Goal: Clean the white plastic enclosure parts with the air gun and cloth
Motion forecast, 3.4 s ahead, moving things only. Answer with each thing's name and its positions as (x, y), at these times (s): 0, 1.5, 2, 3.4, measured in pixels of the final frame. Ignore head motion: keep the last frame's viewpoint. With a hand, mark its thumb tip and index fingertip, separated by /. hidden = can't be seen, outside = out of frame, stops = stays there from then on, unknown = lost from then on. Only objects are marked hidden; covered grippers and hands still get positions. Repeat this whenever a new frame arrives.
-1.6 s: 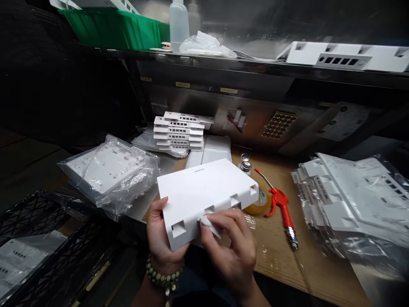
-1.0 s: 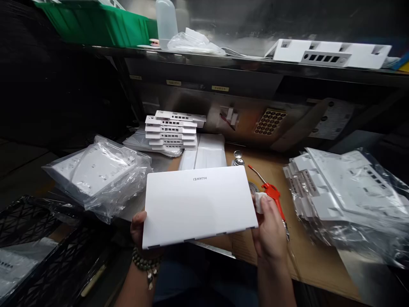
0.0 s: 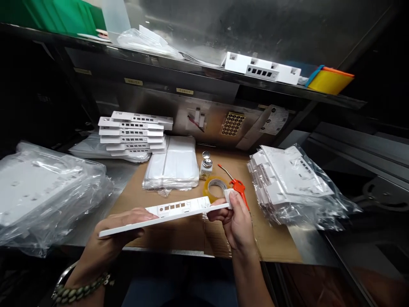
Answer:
white plastic enclosure cover: (167, 216) (171, 200) (163, 196) (166, 225)
small white cloth: (229, 197) (147, 243) (189, 219) (218, 179)
left hand: (140, 227)/(145, 221) (151, 206)/(162, 175) (125, 216)/(139, 175) (121, 254)/(132, 195)
right hand: (231, 192)/(225, 198) (154, 244)/(145, 241) (192, 218)/(189, 214) (220, 177)/(219, 175)

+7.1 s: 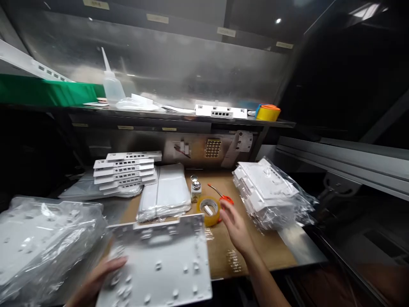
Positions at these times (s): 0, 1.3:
right hand: (220, 211)/(219, 203) (249, 225)/(242, 222)

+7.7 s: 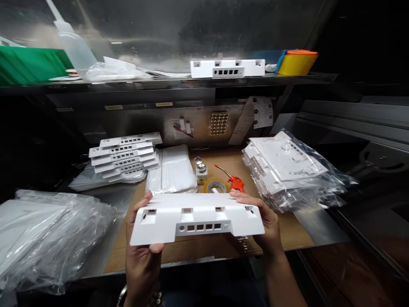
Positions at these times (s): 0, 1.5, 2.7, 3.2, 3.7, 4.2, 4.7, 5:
white plastic enclosure cover: (198, 217) (189, 219) (187, 220) (145, 220) (146, 218) (145, 203) (147, 210) (150, 210)
small white cloth: (216, 190) (216, 190) (216, 190) (216, 192) (201, 166) (177, 181) (145, 251) (146, 254)
left hand: (158, 240)/(146, 200) (104, 241)/(134, 218) (127, 237)/(156, 223) (108, 244)/(113, 213) (111, 241)/(117, 210) (122, 219)/(132, 191) (135, 221)/(118, 192) (138, 222)/(119, 195)
right hand: (240, 213)/(239, 203) (248, 231)/(239, 217) (240, 221)/(235, 213) (214, 188)/(217, 191) (204, 164)/(203, 165) (179, 184)/(179, 180) (148, 252)/(142, 252) (146, 257)/(141, 258)

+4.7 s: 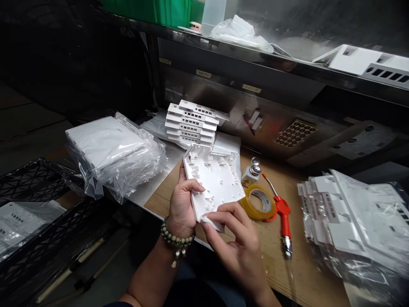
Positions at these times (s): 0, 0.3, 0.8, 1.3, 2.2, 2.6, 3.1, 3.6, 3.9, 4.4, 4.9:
white plastic enclosure cover: (213, 183) (214, 185) (217, 182) (203, 188) (196, 214) (205, 218) (224, 211) (227, 210) (212, 200) (206, 194) (107, 264)
small white cloth: (210, 222) (211, 226) (271, 211) (272, 216) (285, 189) (279, 187) (243, 189) (251, 183) (260, 198) (259, 201) (257, 203)
red air gun: (282, 207) (282, 207) (282, 207) (282, 207) (282, 207) (282, 207) (282, 207) (282, 207) (282, 207) (284, 210) outside
left hand: (205, 188)/(191, 152) (207, 190)/(189, 155) (189, 185)/(202, 161) (173, 188)/(179, 159) (160, 210)/(167, 177) (171, 221)/(179, 181) (226, 221)/(213, 179) (226, 223)/(212, 178) (191, 199)/(190, 170) (155, 180)/(180, 174) (81, 291)/(94, 269)
right hand: (208, 223)/(205, 220) (206, 227)/(204, 225) (269, 215)/(272, 213) (271, 216)/(269, 211) (288, 194)/(286, 188) (283, 191)/(280, 187) (248, 194)/(250, 186) (259, 189)/(258, 183) (260, 194)/(260, 194) (282, 222)/(286, 221) outside

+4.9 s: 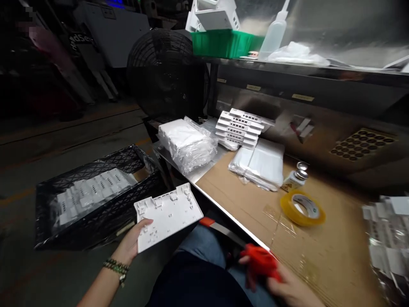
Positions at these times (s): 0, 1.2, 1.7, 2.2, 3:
white plastic enclosure cover: (168, 216) hidden hidden (223, 212) (349, 246)
red air gun: (261, 262) (231, 259) (315, 255) (391, 221) hidden
right hand: (268, 272)/(247, 269) (218, 275)/(227, 269) (279, 263)/(261, 258) (332, 224)/(331, 217) outside/(384, 262)

